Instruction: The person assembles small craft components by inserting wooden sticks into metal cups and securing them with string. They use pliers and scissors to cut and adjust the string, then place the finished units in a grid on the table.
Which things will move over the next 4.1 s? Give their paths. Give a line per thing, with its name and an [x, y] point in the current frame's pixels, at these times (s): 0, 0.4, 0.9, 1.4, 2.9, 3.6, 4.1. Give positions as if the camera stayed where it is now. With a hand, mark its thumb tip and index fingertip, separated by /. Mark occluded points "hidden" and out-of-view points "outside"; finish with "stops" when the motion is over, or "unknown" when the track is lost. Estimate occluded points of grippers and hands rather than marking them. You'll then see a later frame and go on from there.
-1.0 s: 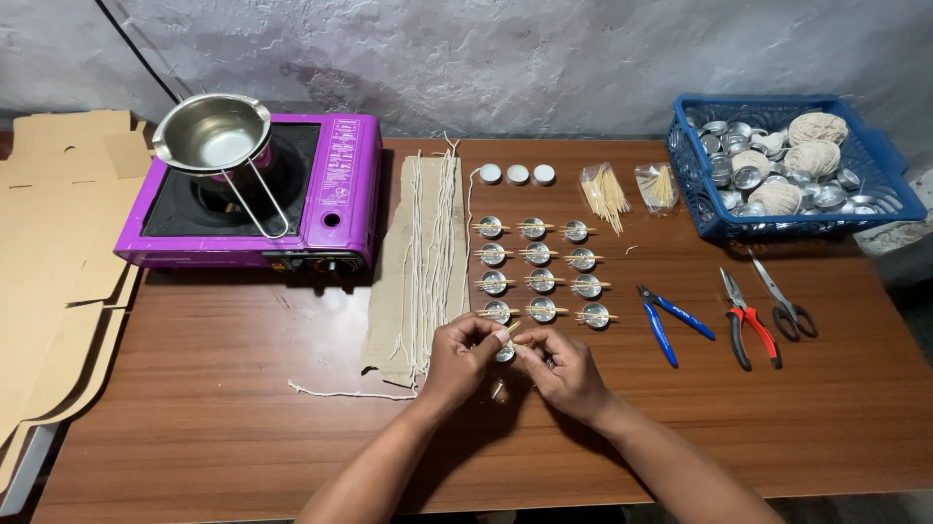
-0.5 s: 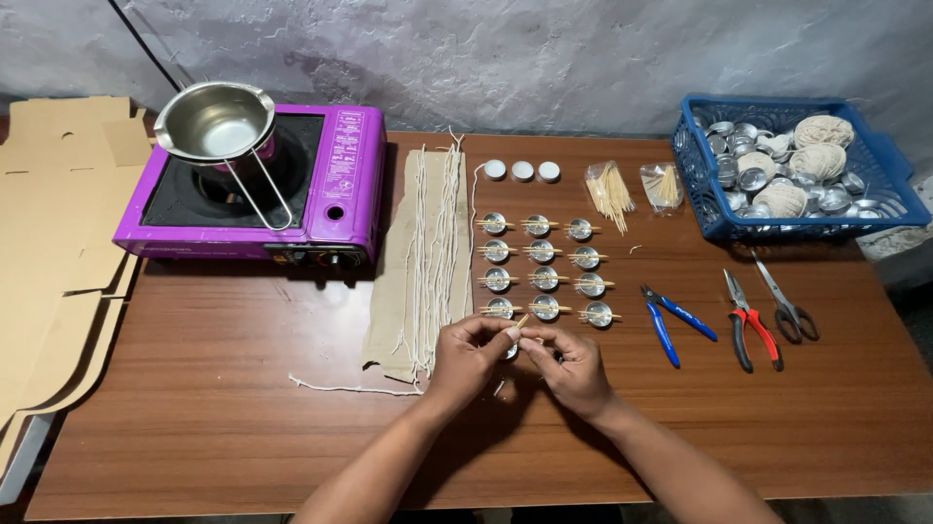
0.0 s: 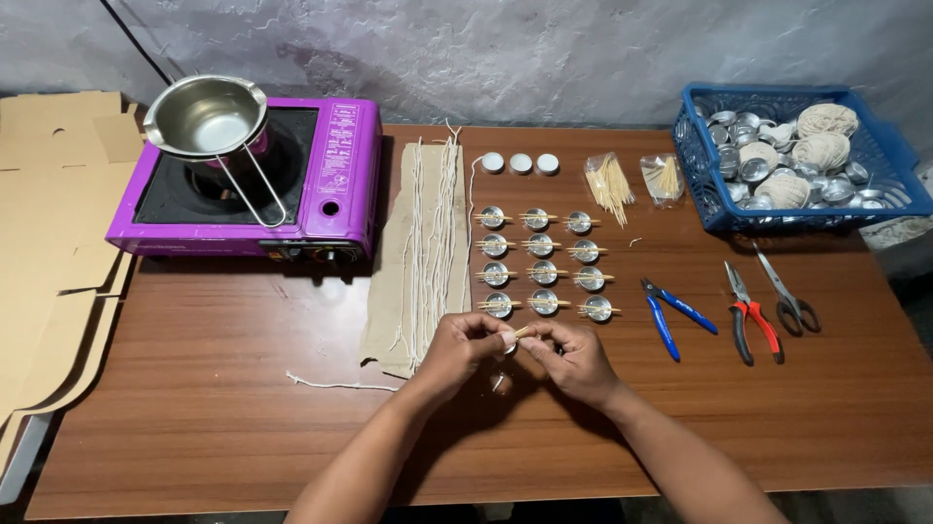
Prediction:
small wooden stick wick holder: [519, 333] [516, 361] [509, 362] hidden [522, 323] [530, 333] [511, 310]
left hand: [519, 347]/[520, 342] [506, 365]/[508, 363] [503, 362]/[498, 365] [502, 353]/[499, 354] [523, 332]/[522, 325] [529, 350]/[531, 338] [510, 322]/[508, 311]
right hand: [526, 343]/[522, 337] [520, 353]/[511, 352] [512, 352]/[523, 355] [521, 349]/[524, 348] [527, 329]/[526, 326] [553, 348]/[552, 323] [649, 324]/[670, 295]

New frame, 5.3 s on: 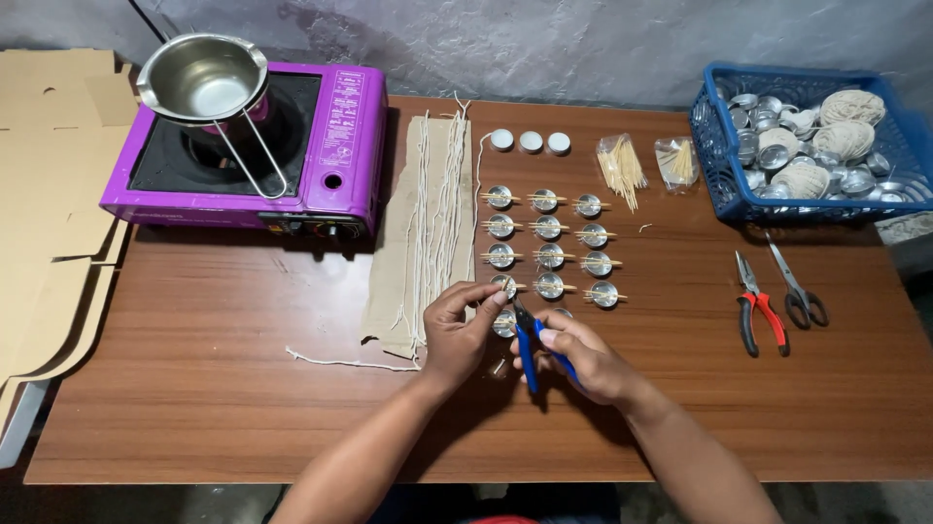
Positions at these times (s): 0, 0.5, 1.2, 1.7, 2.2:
blue-handled cutters: [532, 336] [533, 334] [536, 333] [547, 317] [637, 264]
right hand: [547, 336]/[517, 330] [545, 329]/[522, 326] [542, 328]/[527, 329] [550, 327]/[547, 313] [629, 268]/[637, 267]

